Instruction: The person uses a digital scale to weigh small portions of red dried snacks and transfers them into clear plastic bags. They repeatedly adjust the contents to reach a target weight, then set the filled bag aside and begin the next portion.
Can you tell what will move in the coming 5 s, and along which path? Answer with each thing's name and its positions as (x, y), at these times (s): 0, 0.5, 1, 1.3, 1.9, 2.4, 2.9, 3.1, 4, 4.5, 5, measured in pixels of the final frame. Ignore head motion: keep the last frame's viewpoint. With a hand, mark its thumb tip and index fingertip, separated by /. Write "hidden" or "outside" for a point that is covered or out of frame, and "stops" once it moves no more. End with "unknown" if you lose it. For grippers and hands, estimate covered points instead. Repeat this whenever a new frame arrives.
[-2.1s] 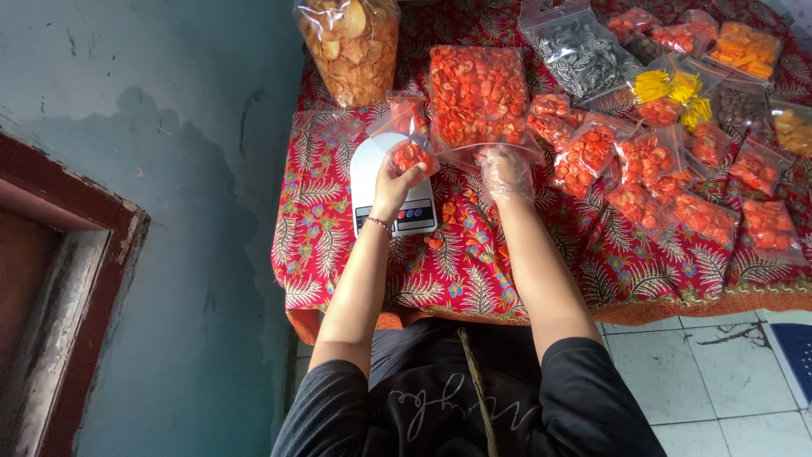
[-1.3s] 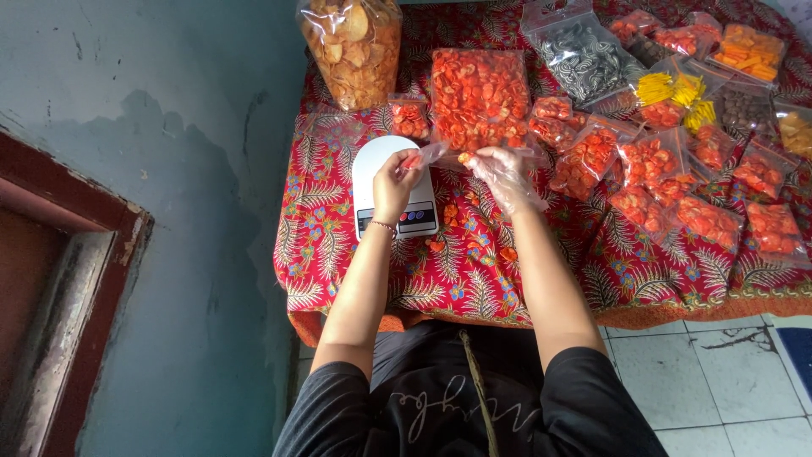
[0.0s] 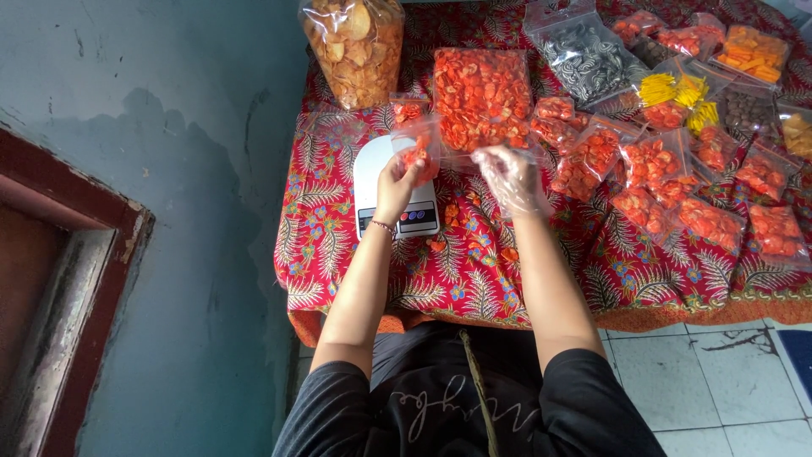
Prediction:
small clear zip bag of red snacks: (417, 149) (410, 146) (404, 145) (404, 144) (404, 149) (406, 150) (410, 152) (419, 151) (435, 164) (436, 164) (444, 155)
pinch of red dried snacks: hidden hidden hidden hidden hidden hidden (481, 158) (468, 168) (454, 161) hidden hidden
right hand: (477, 154)/(475, 155) (491, 175)/(491, 160) (486, 143)/(499, 142) (494, 161)/(490, 146) (471, 161)/(476, 159) (477, 156)/(479, 151) (474, 155)/(478, 152) (463, 166)/(466, 162) (464, 161)/(461, 158) (460, 165)/(458, 164) (487, 150)/(490, 133)

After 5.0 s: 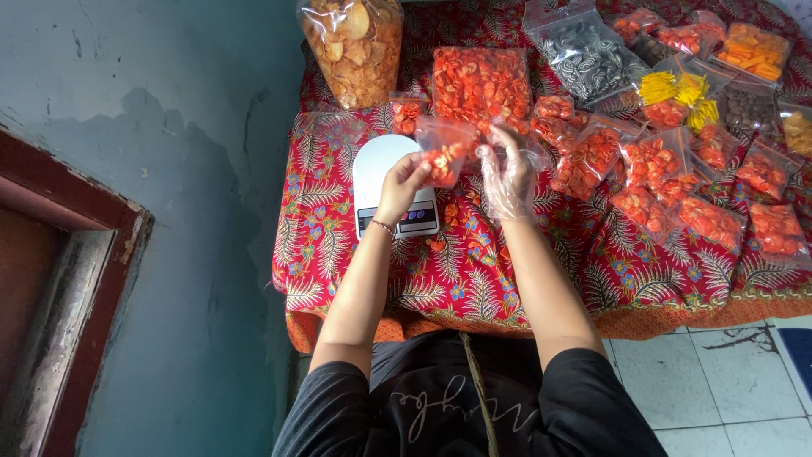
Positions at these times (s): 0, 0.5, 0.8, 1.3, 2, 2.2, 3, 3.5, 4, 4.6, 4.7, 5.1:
small clear zip bag of red snacks: (444, 152) (434, 148) (427, 152) (435, 162) (427, 166) (417, 157) (409, 146) (409, 137) (408, 140) (410, 147) stops
left hand: (430, 163)/(433, 153) (431, 163)/(429, 150) (429, 160)/(425, 140) (441, 172)/(434, 150) (430, 164)/(428, 150) (420, 158)/(417, 154) (421, 157)/(406, 129) (423, 150)/(406, 120) (413, 153)/(403, 125) (411, 162)/(404, 133) (411, 162)/(404, 133) (414, 162)/(410, 134)
right hand: (487, 147)/(490, 130) (454, 166)/(455, 163) (454, 167)/(455, 155) (454, 165)/(453, 154) (472, 152)/(469, 151) (484, 167)/(488, 170) (474, 157)/(470, 147) (468, 154)/(472, 141) (491, 143)/(494, 131) (489, 156)/(506, 128) (484, 153)/(504, 128) (483, 145)/(487, 137)

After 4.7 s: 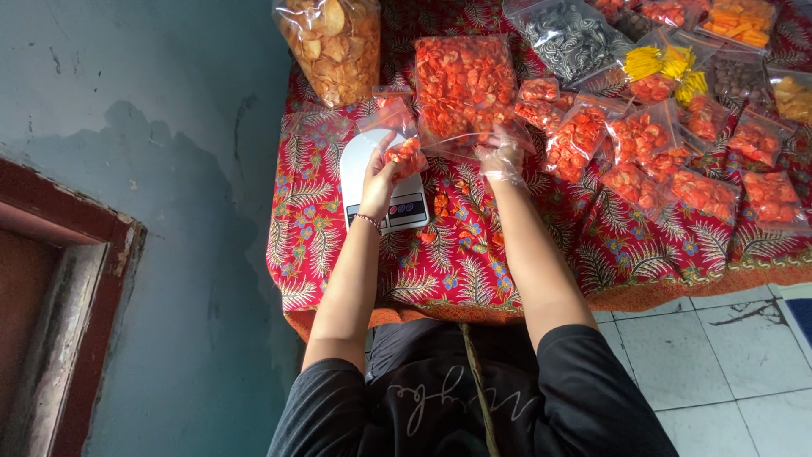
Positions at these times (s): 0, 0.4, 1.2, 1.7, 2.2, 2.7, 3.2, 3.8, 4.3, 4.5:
small clear zip bag of red snacks: (398, 146) (402, 147) (400, 144) (399, 144) (408, 150) (418, 157) (418, 160) (412, 149) (420, 150) (409, 144)
pinch of red dried snacks: hidden hidden hidden (471, 136) (453, 153) (440, 152) (434, 158) hidden hidden hidden
left hand: (400, 163)/(392, 134) (404, 163)/(398, 135) (414, 161)/(405, 138) (401, 151)/(399, 137) (417, 161)/(408, 146) (408, 172)/(409, 152) (408, 173)/(409, 154) (416, 156)/(416, 141) (429, 175)/(417, 142) (414, 161)/(408, 141)
right hand: (475, 149)/(493, 122) (474, 140)/(477, 131) (486, 138)/(489, 135) (473, 134)/(471, 130) (457, 151)/(455, 150) (450, 154)/(447, 152) (447, 156)/(447, 156) (461, 142)/(454, 133) (439, 161)/(436, 155) (455, 152)/(454, 150)

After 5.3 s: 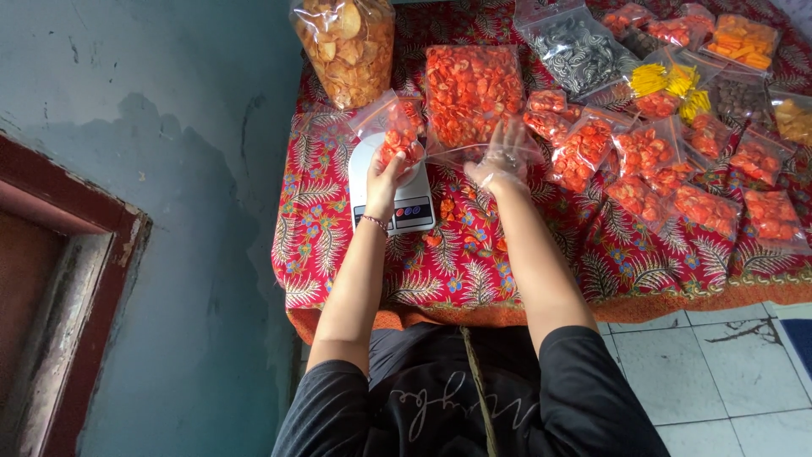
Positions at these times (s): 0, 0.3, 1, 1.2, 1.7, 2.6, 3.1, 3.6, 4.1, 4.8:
small clear zip bag of red snacks: (393, 136) (397, 139) (400, 141) (401, 141) (401, 143) (403, 142) (404, 144) (412, 144) (415, 146) (407, 159)
pinch of red dried snacks: hidden hidden hidden hidden hidden hidden (479, 146) (474, 150) (465, 167) (456, 144)
left hand: (402, 152)/(394, 139) (406, 158)/(398, 144) (410, 157)/(401, 142) (411, 156)/(401, 142) (412, 156)/(402, 141) (416, 157)/(407, 140) (420, 158)/(410, 141) (425, 163)/(416, 145) (425, 163)/(417, 145) (401, 177)/(388, 150)
right hand: (468, 163)/(505, 122) (448, 145)/(489, 108) (469, 150)/(468, 127) (483, 145)/(475, 132) (485, 151)/(483, 148) (478, 152)/(484, 150) (482, 139)/(480, 137) (475, 152)/(482, 144) (470, 168)/(475, 162) (467, 146)/(472, 141)

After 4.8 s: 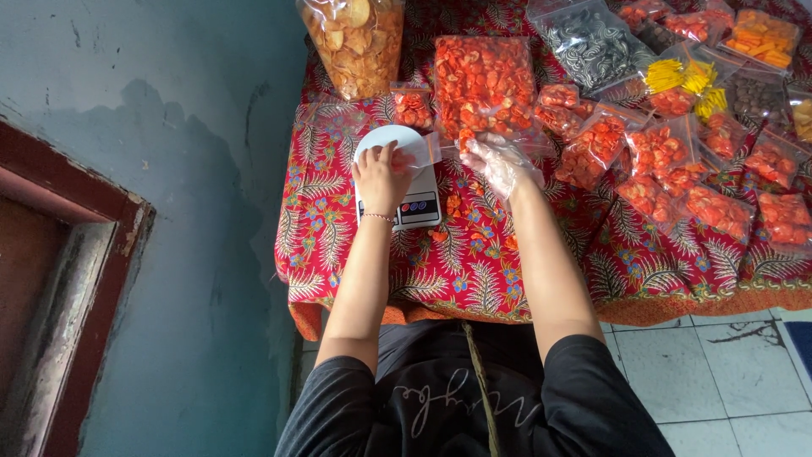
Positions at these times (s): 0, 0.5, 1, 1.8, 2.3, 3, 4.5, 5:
small clear zip bag of red snacks: (414, 154) (418, 152) (428, 147) (438, 154) (440, 156) (443, 149) (434, 180) (430, 168)
pinch of red dried snacks: (464, 140) (464, 139) (465, 139) (444, 150) (440, 157) hidden hidden hidden
left hand: (407, 172)/(394, 144) (439, 180)/(413, 126) (439, 174)/(429, 138) (456, 175)/(435, 120) (453, 178)/(437, 121) (429, 161)/(435, 139) (437, 185)/(447, 165) (434, 174)/(440, 153)
right hand: (475, 142)/(481, 137) (467, 142)/(473, 138) (468, 141)/(471, 136) (443, 153)/(442, 141) (446, 161)/(447, 152) (463, 147)/(464, 142) (457, 172)/(460, 167) (452, 168)/(453, 160)

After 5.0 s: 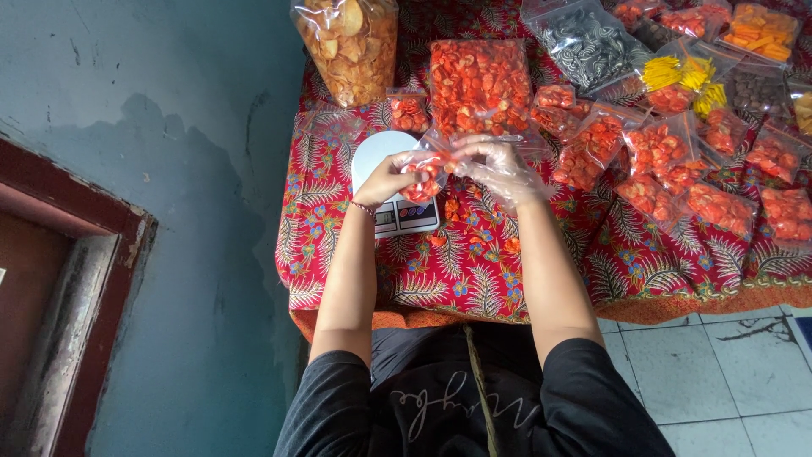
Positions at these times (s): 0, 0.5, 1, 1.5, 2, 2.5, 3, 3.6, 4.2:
small clear zip bag of red snacks: (426, 171) (426, 150) (424, 147) (401, 127) (390, 129) (398, 127) (401, 128) (404, 135) (416, 142)
left hand: (431, 177)/(437, 156) (425, 153)/(428, 143) (419, 147)/(424, 138) (417, 144)/(403, 126) (408, 139)/(395, 132) (422, 150)/(407, 134) (423, 146)/(412, 139) (424, 151)/(407, 131) (416, 158)/(412, 133)
right hand: (448, 171)/(449, 163) (452, 145)/(455, 126) (464, 140)/(461, 128) (491, 161)/(484, 157) (491, 169)/(481, 162) (479, 164)/(475, 153) (473, 157)/(475, 152) (470, 157)/(472, 147) (466, 160)/(467, 150)

